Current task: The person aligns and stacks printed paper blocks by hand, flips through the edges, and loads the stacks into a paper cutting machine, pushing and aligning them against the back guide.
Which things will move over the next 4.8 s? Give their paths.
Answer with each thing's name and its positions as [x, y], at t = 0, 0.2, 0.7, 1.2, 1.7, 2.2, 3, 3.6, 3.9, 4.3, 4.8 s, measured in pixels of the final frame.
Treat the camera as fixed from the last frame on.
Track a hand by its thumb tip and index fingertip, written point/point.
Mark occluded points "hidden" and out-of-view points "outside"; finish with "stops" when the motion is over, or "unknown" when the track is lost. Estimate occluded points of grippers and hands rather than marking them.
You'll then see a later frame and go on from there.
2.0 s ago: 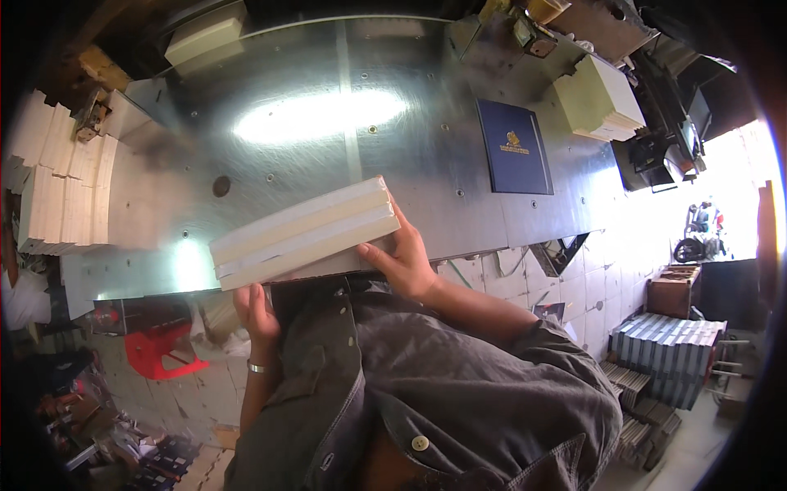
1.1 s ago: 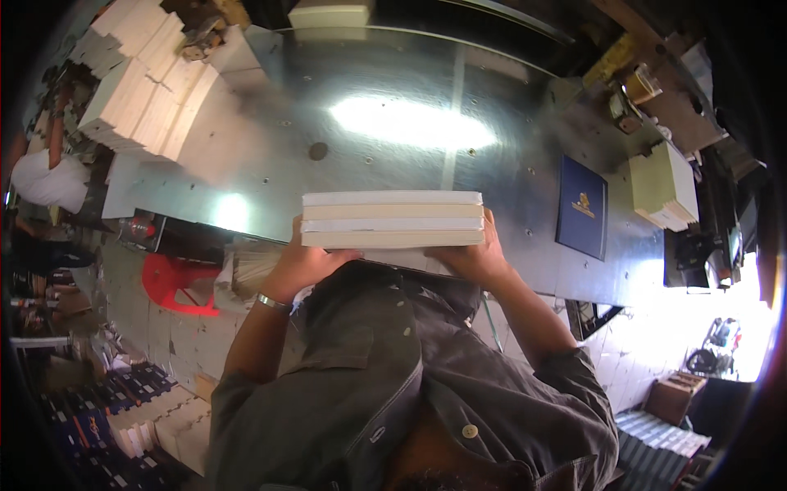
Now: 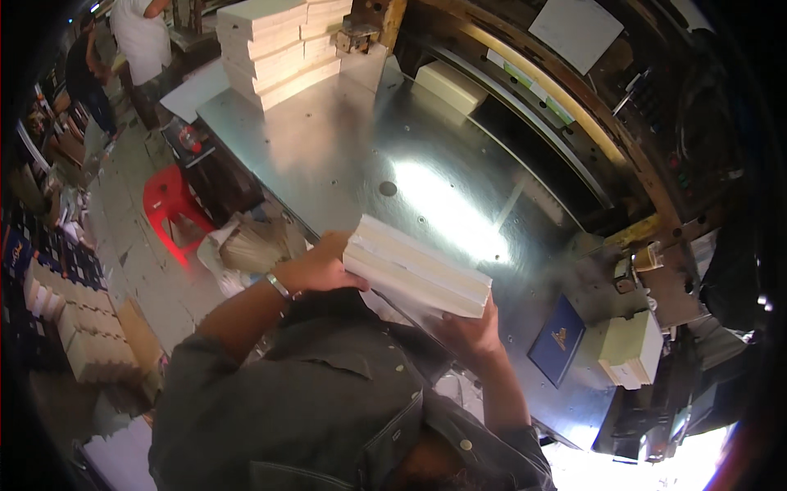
stack of cream paper blocks: [417, 270] [422, 277] [390, 190] outside outside outside stops
stack of cream paper blocks: [450, 86] [450, 86] [450, 86] [450, 86] [450, 86] [450, 86] [450, 86] [450, 86] [450, 86] [450, 97] [459, 99]
left hand: [367, 285]/[376, 256] [370, 294]/[382, 260] [305, 145]/[331, 166] [331, 176]/[321, 168] [330, 181]/[324, 176] [328, 180]/[323, 174] [326, 182]/[321, 176] [316, 196]/[317, 187] [312, 206]/[314, 199] stops
right hand: [442, 318]/[459, 284] [458, 316]/[464, 281] [461, 244]/[433, 225] [336, 0]/[317, 8] outside outside/[290, 9] outside/[331, 11] [453, 103]/[455, 117] [474, 119]/[483, 138] [482, 115]/[486, 133] [481, 137]/[486, 141]

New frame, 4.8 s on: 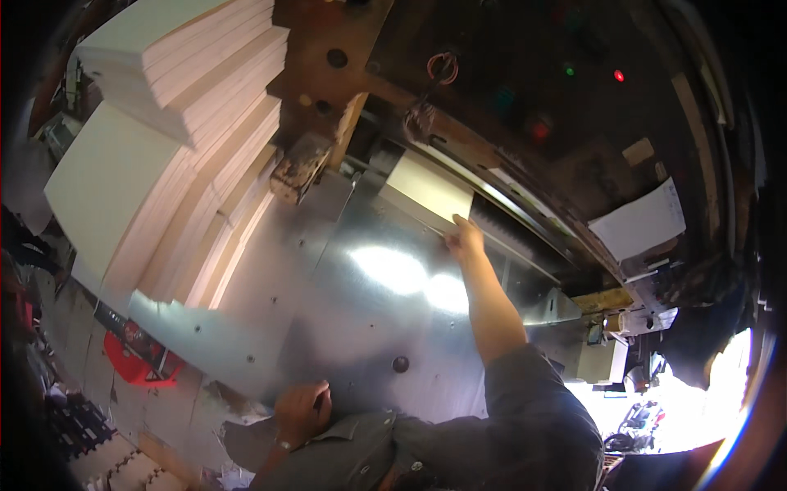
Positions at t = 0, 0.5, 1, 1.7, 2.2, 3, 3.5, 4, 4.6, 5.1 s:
stack of cream paper blocks: [430, 188] [392, 356] [349, 398] [385, 419] [388, 425] [396, 400] [387, 388] [397, 387] [427, 425] [388, 345]
left hand: [326, 394]/[324, 388] [298, 368]/[283, 343] [310, 383]/[299, 353] [358, 419]/[380, 386] [358, 417]/[374, 395] [358, 415]/[361, 413] [361, 414]/[360, 415] [350, 412]/[355, 398] [304, 364]/[284, 333] [335, 305]/[323, 285]
right hand: [454, 216]/[457, 214] [431, 341]/[427, 318] [385, 382]/[382, 335] [411, 396]/[406, 383] [415, 379]/[426, 349] [429, 365]/[428, 342] [391, 399]/[379, 373] [411, 349]/[411, 304] [436, 392]/[413, 363] [401, 359]/[429, 317]

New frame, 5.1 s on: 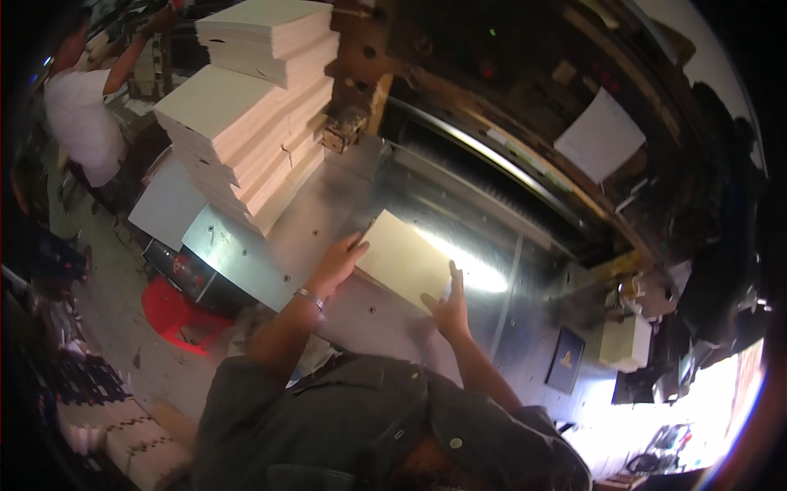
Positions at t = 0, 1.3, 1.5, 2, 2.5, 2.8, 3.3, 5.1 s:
stack of cream paper blocks: [403, 260] [339, 303] [341, 298] [345, 304] [347, 313] [349, 314] [349, 305] [212, 85]
left hand: [364, 244]/[356, 234] [314, 338]/[286, 302] [319, 336]/[279, 296] [324, 335]/[316, 314] [319, 333]/[310, 323] [324, 334]/[315, 324] [326, 341]/[317, 315] [310, 271]/[287, 253]
right hand: [419, 303]/[445, 264] [383, 304]/[380, 272] [378, 312]/[383, 266] [376, 313]/[372, 282] [379, 320]/[375, 299] [381, 319]/[378, 299] [391, 324]/[385, 297] [253, 75]/[252, 93]

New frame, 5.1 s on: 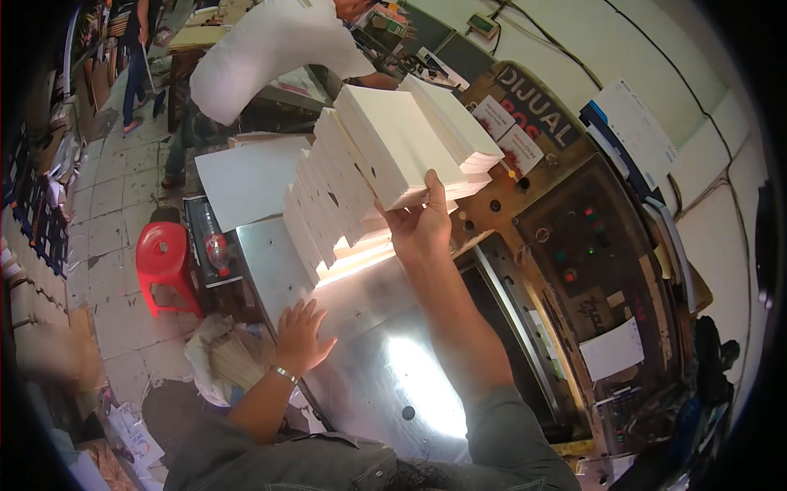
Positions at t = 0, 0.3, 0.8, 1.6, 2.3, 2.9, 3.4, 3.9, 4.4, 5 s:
left hand: [332, 340]/[322, 311] [331, 339]/[321, 311] [331, 340]/[322, 312] [311, 324]/[306, 299] [305, 314]/[301, 290] [306, 318]/[293, 283] [319, 360]/[305, 326] [331, 378]/[317, 345] unknown
right hand: [433, 171]/[414, 179] [441, 170]/[419, 177] [463, 269]/[453, 259] [457, 480]/[474, 481] [448, 480]/[468, 480] [444, 480]/[458, 475] outside outside stops

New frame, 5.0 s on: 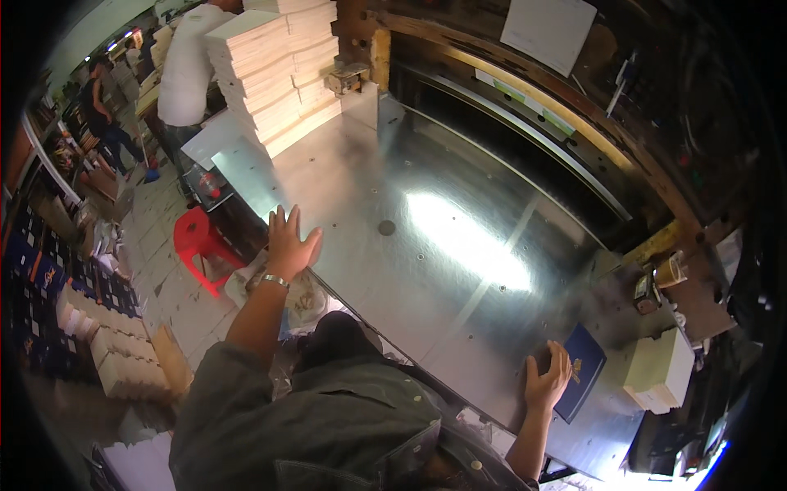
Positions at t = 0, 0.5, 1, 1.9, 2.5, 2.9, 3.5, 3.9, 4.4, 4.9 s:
stack of white-spined paper blocks: [669, 368] [669, 368] [669, 368] [665, 392] [668, 397] [624, 377] [464, 308] [472, 312] [446, 307] [434, 310]
left hand: [317, 232]/[294, 207] [303, 226]/[289, 202] [288, 220]/[273, 203] [306, 222]/[287, 204] [310, 219]/[289, 204] [330, 226]/[319, 203] [442, 303]/[445, 280] [428, 313]/[491, 280] [400, 310]/[406, 264] [398, 316]/[403, 284]
right hand: [532, 361]/[551, 344] [551, 349]/[575, 333] [662, 331]/[678, 326] [644, 375]/[674, 350] [658, 390]/[690, 375] [653, 389]/[700, 368] [421, 365]/[448, 325] [470, 345]/[510, 311] [461, 343]/[490, 313] [450, 346]/[491, 312]

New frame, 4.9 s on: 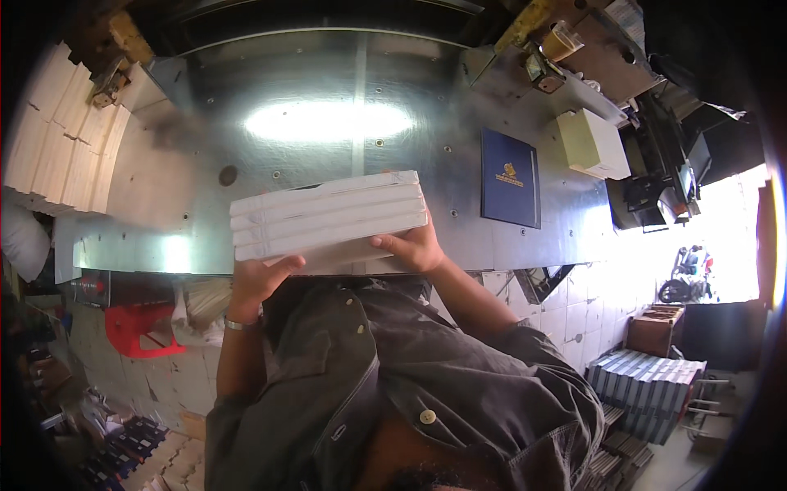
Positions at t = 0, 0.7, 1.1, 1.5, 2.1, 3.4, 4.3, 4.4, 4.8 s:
stack of white-spined paper blocks: [330, 217] [352, 217] [355, 215] [355, 220] [340, 202] [338, 186] [350, 210] [351, 206] [350, 203]
left hand: [300, 253]/[283, 218] [320, 254]/[284, 201] [322, 256]/[291, 207] [323, 253]/[291, 204] [312, 228]/[299, 205] [308, 230]/[285, 204] [317, 240]/[306, 224] [318, 240]/[305, 223] [318, 240]/[296, 218]
right hand: [370, 242]/[386, 179] [389, 247]/[430, 175] [406, 244]/[428, 214] [403, 264]/[426, 224] [644, 237]/[636, 169] [385, 220]/[403, 174] [386, 225]/[408, 177] [385, 227]/[407, 183] [385, 233]/[388, 218]

